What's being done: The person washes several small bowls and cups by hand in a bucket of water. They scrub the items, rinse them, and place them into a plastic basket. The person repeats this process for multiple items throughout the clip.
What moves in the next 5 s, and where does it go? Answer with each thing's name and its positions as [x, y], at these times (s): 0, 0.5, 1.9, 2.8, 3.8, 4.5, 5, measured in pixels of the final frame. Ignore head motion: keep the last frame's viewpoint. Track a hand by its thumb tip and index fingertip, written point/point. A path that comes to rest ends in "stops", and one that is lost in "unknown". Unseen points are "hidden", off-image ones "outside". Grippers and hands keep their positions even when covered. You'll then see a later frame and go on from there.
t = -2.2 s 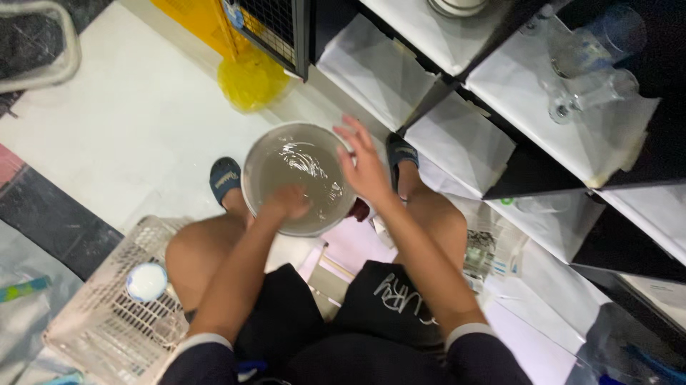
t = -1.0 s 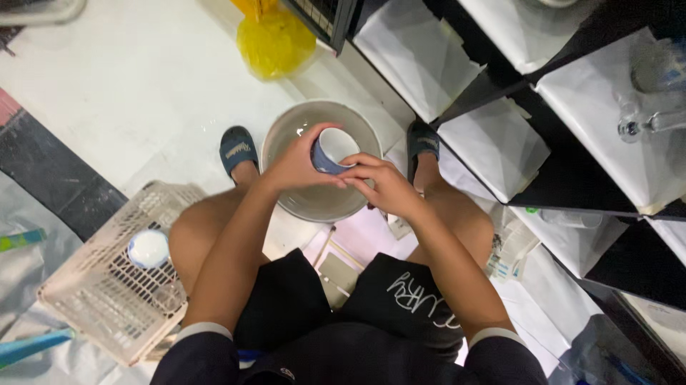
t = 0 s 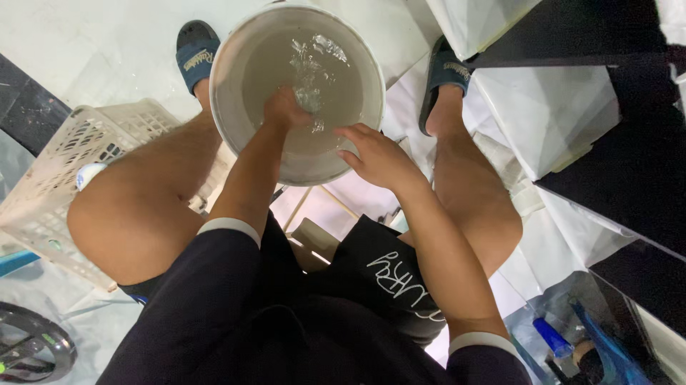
blue patterned cup with white interior: [305, 102] [310, 83] [311, 113] [298, 109] [290, 113] [304, 118] [316, 115]
left hand: [313, 122]/[293, 101] [312, 114]/[304, 60] [300, 143]/[301, 96] [301, 141]/[292, 84] [286, 142]/[282, 92] [308, 149]/[305, 92] [320, 143]/[313, 88]
right hand: [339, 154]/[336, 131] [335, 153]/[333, 130] [293, 175]/[299, 136] [324, 138]/[316, 130] [321, 147]/[321, 134] [319, 147]/[316, 133] [328, 120]/[321, 121]

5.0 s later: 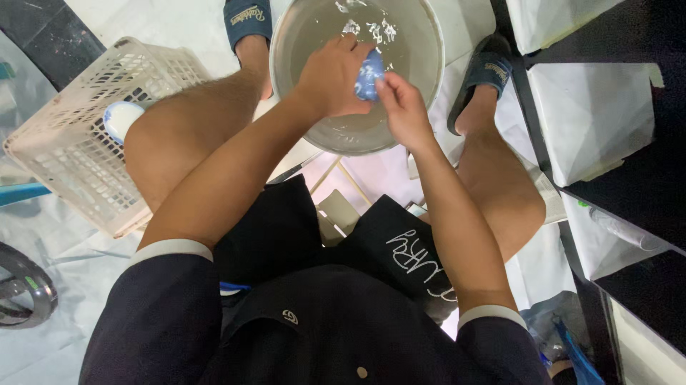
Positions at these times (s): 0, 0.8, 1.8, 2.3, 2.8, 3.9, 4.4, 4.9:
blue patterned cup with white interior: [368, 76] [363, 56] [361, 43] [361, 65] [368, 58] [369, 57] [366, 53] [368, 64]
left hand: [365, 104]/[372, 48] [364, 95]/[363, 70] [331, 81]/outside [350, 99]/[372, 38] [353, 84]/[372, 27] [357, 85]/[372, 27] [359, 89]/[371, 22] [356, 96]/[372, 32]
right hand: [379, 82]/[370, 85] [361, 78]/[362, 71] [371, 75]/[354, 64] [376, 105]/[353, 78] [376, 105]/[353, 75] [374, 96]/[359, 68] [360, 94]/[351, 69] [363, 99]/[357, 80]

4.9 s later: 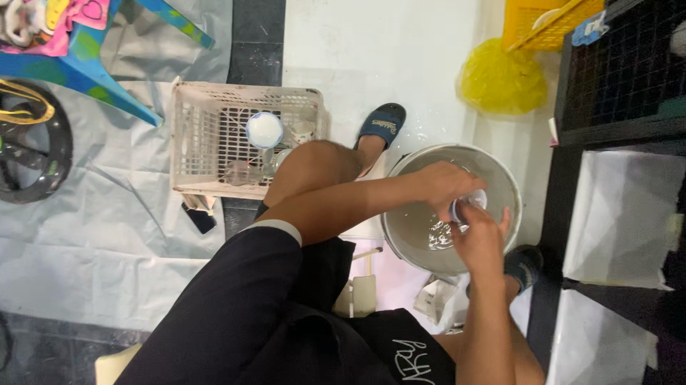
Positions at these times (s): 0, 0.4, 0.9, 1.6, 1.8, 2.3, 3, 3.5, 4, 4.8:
blue patterned cup with white interior: [467, 205] [466, 205] [464, 196] [458, 192] [450, 191] [430, 184] [427, 182] [464, 172] [477, 198] [468, 200]
left hand: [442, 219]/[482, 188] [441, 217]/[475, 187] [444, 214]/[475, 179] [439, 203]/[475, 178] [430, 203]/[467, 178] [439, 198]/[424, 174] [437, 195]/[423, 176] [448, 191]/[476, 159] [453, 215]/[493, 183] [446, 215]/[487, 187]
right hand: [449, 225]/[454, 210] [451, 226]/[452, 209] [453, 219]/[450, 202] [477, 226]/[477, 203] [464, 234]/[468, 208] [424, 239]/[424, 217] [429, 241]/[429, 219] [459, 221]/[454, 209] [449, 222]/[463, 203] [459, 232]/[448, 212]

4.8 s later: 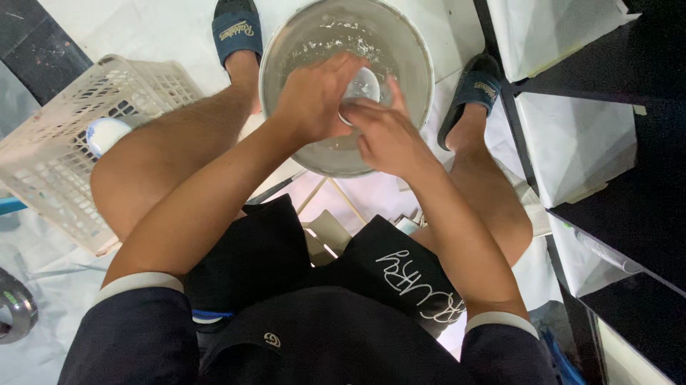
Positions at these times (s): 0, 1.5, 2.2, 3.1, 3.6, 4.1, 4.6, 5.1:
blue patterned cup with white interior: [359, 93] [336, 108] [346, 107] [350, 101] [351, 103] [356, 97] [354, 103] [327, 84]
left hand: [347, 125]/[366, 66] [326, 103]/[325, 81] [331, 113]/[331, 86] [341, 130]/[338, 79] [341, 131]/[341, 85] [347, 130]/[346, 82] [342, 128]/[343, 96] [339, 114]/[307, 50]
right hand: [374, 133]/[350, 119] [382, 117]/[381, 74] [377, 135]/[370, 95] [362, 116]/[363, 75] [365, 101]/[371, 71] [368, 101]/[375, 67] [379, 93]/[386, 58] [388, 99]/[399, 56]

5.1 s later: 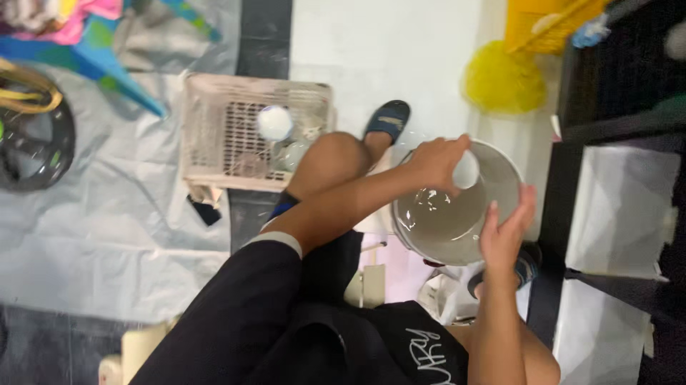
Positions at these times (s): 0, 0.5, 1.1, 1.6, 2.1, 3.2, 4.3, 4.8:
blue patterned cup with white interior: [462, 169] [386, 82] [280, 95] [272, 114] [236, 129] [267, 137] [232, 130] [232, 130]
left hand: [455, 191]/[465, 142] [399, 125]/[388, 55] [294, 121]/[268, 74] [281, 131]/[257, 93] [251, 136]/[218, 113] [273, 145]/[252, 128] [488, 232]/[522, 221] [491, 239]/[517, 232]
right hand: [487, 205]/[515, 184] [460, 208]/[476, 182] [431, 201]/[454, 179] [414, 196]/[440, 173] [414, 190]/[440, 167] [420, 193]/[450, 172] [628, 290]/[675, 279] outside

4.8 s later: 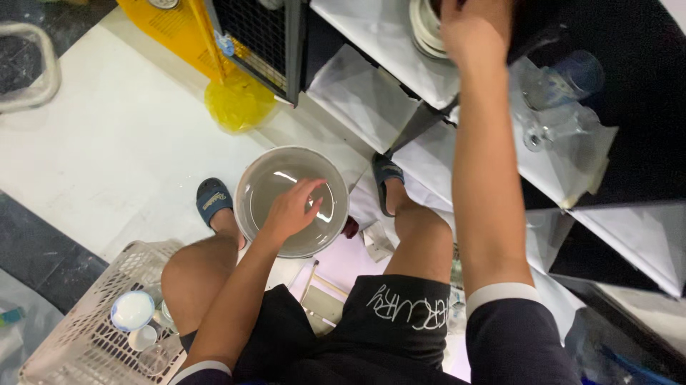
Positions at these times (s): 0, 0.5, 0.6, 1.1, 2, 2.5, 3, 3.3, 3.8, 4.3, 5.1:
small brown ceramic cup: hidden hidden outside [302, 179] [297, 192] [287, 176] [288, 183] [295, 186] [296, 189] [282, 189] [294, 192]
left hand: [320, 202]/[324, 183] [319, 207]/[324, 189] [318, 210]/[321, 195] [284, 204]/[277, 198] [292, 217]/[295, 217] [299, 217]/[301, 219] [309, 227]/[305, 220] [309, 227]/[303, 221] [306, 225]/[307, 222] stops
right hand: outside/[467, 0] [474, 5]/outside [462, 31]/outside [308, 158]/[290, 166] [291, 182]/[293, 186] [285, 193]/[280, 169] [280, 197]/[283, 171] [285, 198]/[298, 178] [293, 201]/[299, 187] [279, 198]/[279, 182] [294, 201]/[293, 189]

